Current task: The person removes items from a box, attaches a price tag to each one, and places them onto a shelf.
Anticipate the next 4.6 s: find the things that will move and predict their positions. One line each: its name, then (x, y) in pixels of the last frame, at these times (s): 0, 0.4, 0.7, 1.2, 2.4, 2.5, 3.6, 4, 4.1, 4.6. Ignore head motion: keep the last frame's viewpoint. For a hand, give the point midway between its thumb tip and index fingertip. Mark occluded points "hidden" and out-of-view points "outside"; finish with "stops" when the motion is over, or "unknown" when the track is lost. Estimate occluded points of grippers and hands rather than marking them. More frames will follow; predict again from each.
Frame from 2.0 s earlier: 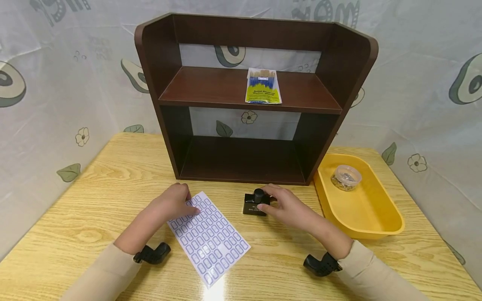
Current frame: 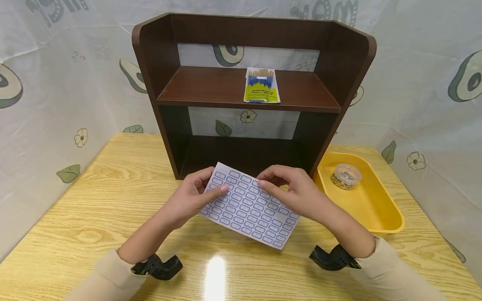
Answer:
sheet of blue-bordered price labels: (250, 206) (251, 201) (253, 198) (255, 193) (252, 185) (252, 185) (247, 183) (246, 182) (245, 175) (219, 182)
small price label sticker: hidden hidden hidden hidden hidden hidden (254, 171) (253, 170) (253, 171) (264, 172)
left hand: (234, 185) (241, 186) (247, 184) (255, 180) (259, 178) (259, 178) (253, 176) (247, 175) (241, 173) (202, 161)
right hand: (263, 185) (267, 184) (267, 177) (265, 175) (265, 174) (264, 174) (263, 181) (264, 182) (265, 181) (275, 180)

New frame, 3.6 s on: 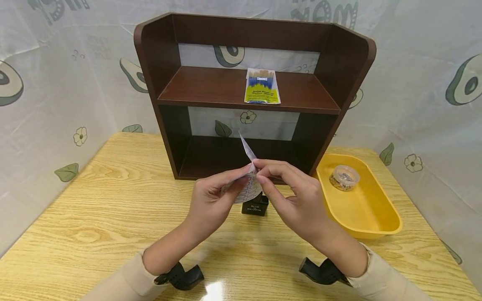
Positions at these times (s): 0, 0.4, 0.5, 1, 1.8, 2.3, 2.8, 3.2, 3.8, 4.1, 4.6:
sheet of blue-bordered price labels: (249, 182) (247, 182) (246, 175) (220, 181) (192, 242) (194, 237) stops
small price label sticker: (255, 171) (254, 170) (253, 171) (265, 172) (262, 179) (264, 190) (261, 201) (259, 208) stops
left hand: (254, 176) (247, 175) (241, 173) (203, 161) (204, 202) (210, 199) (214, 197) (237, 195) (257, 204) stops
right hand: (264, 181) (264, 182) (265, 181) (276, 180) (273, 185) (274, 194) (272, 205) (270, 211) (266, 214) stops

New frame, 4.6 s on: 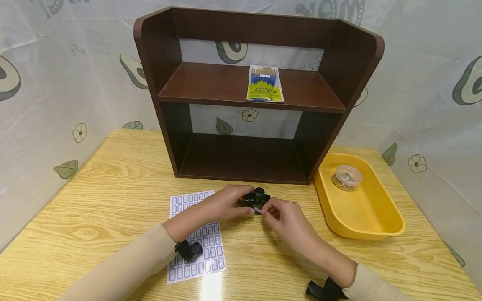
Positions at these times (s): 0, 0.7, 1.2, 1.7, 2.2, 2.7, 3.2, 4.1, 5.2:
small black bottle: (257, 201) (256, 201) (257, 201) (257, 201) (257, 201) (257, 202) (256, 202) (249, 194) (218, 165)
small price label sticker: (258, 210) (257, 209) (258, 209) (257, 208) (257, 208) (256, 208) (256, 207) (249, 199) (218, 168)
left hand: (260, 204) (259, 205) (259, 205) (259, 205) (259, 205) (225, 162) (166, 119) (171, 122) (172, 121)
right hand: (267, 215) (266, 215) (270, 214) (267, 202) (266, 204) (266, 203) (266, 203) (260, 194) (229, 163)

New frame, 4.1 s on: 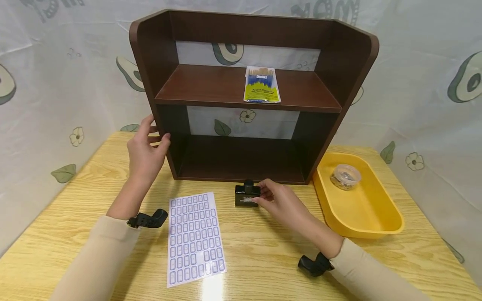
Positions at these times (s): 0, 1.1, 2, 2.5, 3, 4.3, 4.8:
small black bottle: (248, 195) (216, 167) stops
small price label sticker: (248, 200) (216, 170) stops
right hand: (258, 195) (227, 164) (227, 165) (226, 165) (227, 165) (274, 174) (330, 170)

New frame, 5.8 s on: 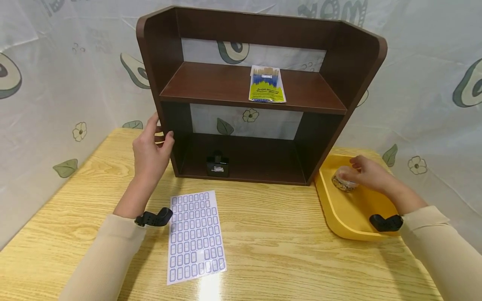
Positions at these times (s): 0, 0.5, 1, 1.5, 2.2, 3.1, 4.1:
round clear tub of metal pins: (346, 179) (345, 179) (345, 178) (347, 170) (350, 170) (277, 197) (265, 205)
right hand: (350, 168) (353, 175) (352, 178) (352, 168) (351, 169) (279, 196) (264, 205)

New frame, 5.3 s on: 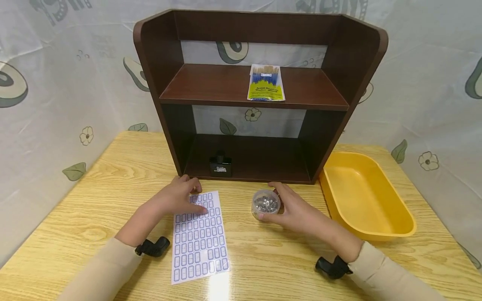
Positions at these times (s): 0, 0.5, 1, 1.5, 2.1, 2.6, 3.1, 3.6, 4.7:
sheet of blue-bordered price labels: (200, 236) (196, 244) (220, 248) (247, 232) (247, 224) (250, 216) (248, 212) (249, 213) (241, 201)
left hand: (209, 203) (212, 210) (226, 214) (238, 205) (248, 206) (256, 198) (259, 203) (260, 203) (241, 193)
right hand: (268, 199) (275, 188) (272, 194) (268, 214) (268, 203) (268, 197) (266, 200) (269, 199) (270, 206)

